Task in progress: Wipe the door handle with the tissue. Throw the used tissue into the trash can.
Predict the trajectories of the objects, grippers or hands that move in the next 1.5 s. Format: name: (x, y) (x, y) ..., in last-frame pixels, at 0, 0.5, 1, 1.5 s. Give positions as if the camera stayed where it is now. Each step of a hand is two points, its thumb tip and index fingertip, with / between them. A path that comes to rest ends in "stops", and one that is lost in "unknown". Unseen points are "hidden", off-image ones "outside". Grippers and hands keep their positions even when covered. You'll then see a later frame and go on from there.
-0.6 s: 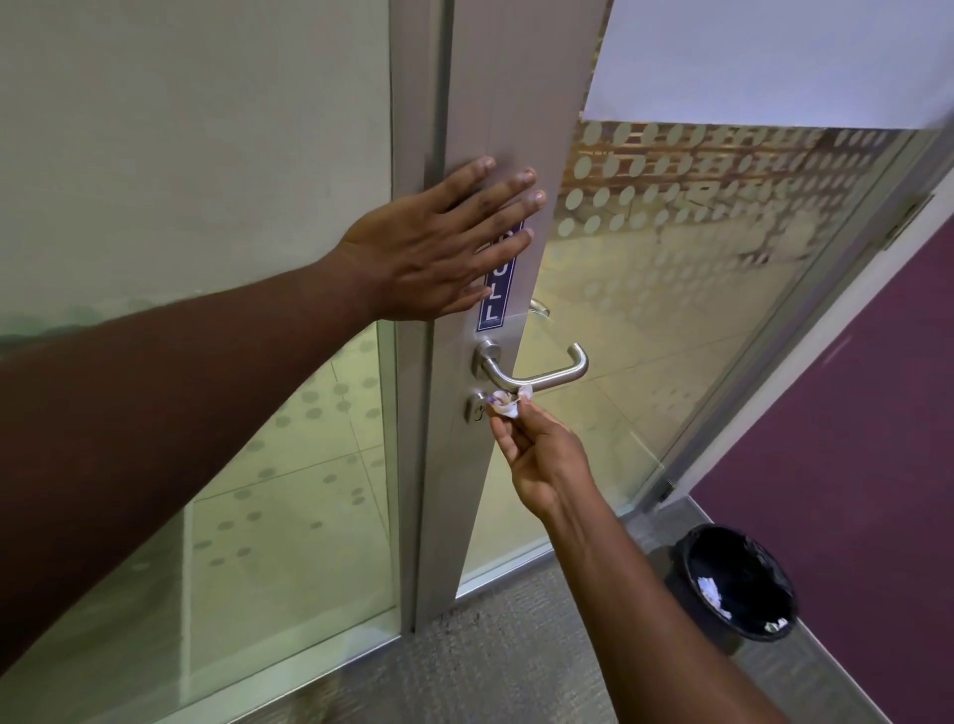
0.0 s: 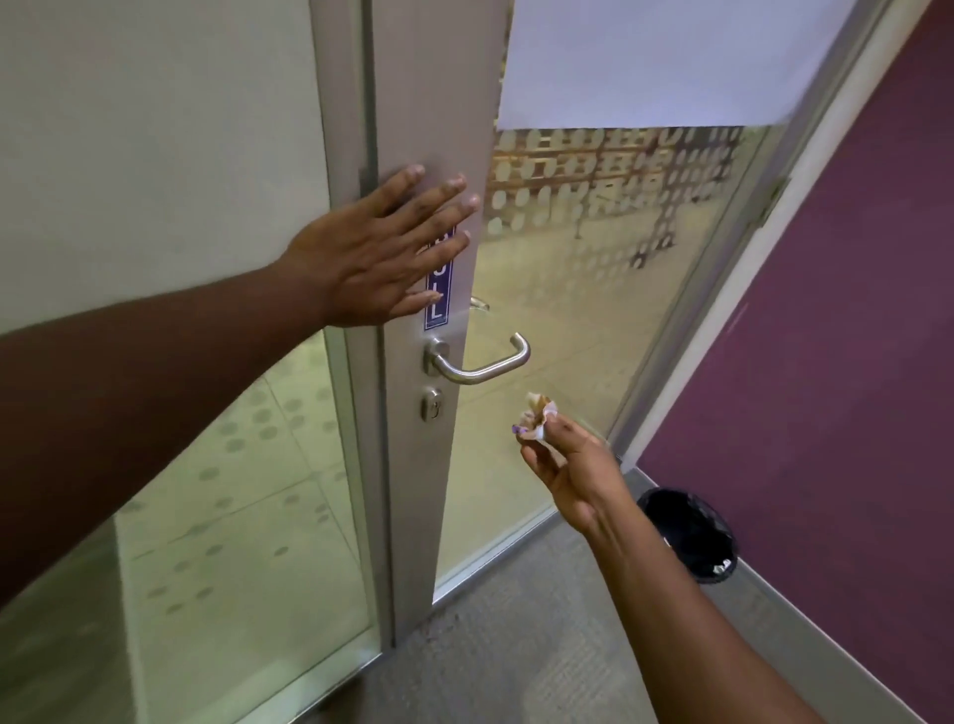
crumpled white tissue: (535, 418) (612, 409) (680, 431) (748, 456)
left hand: (445, 296)/(476, 219) (519, 341)/(529, 279) (641, 416)/(637, 368) (634, 455)/(636, 417)
right hand: (541, 417)/(530, 406) (619, 411)/(613, 411) (691, 418)/(685, 430) (761, 452)/(759, 460)

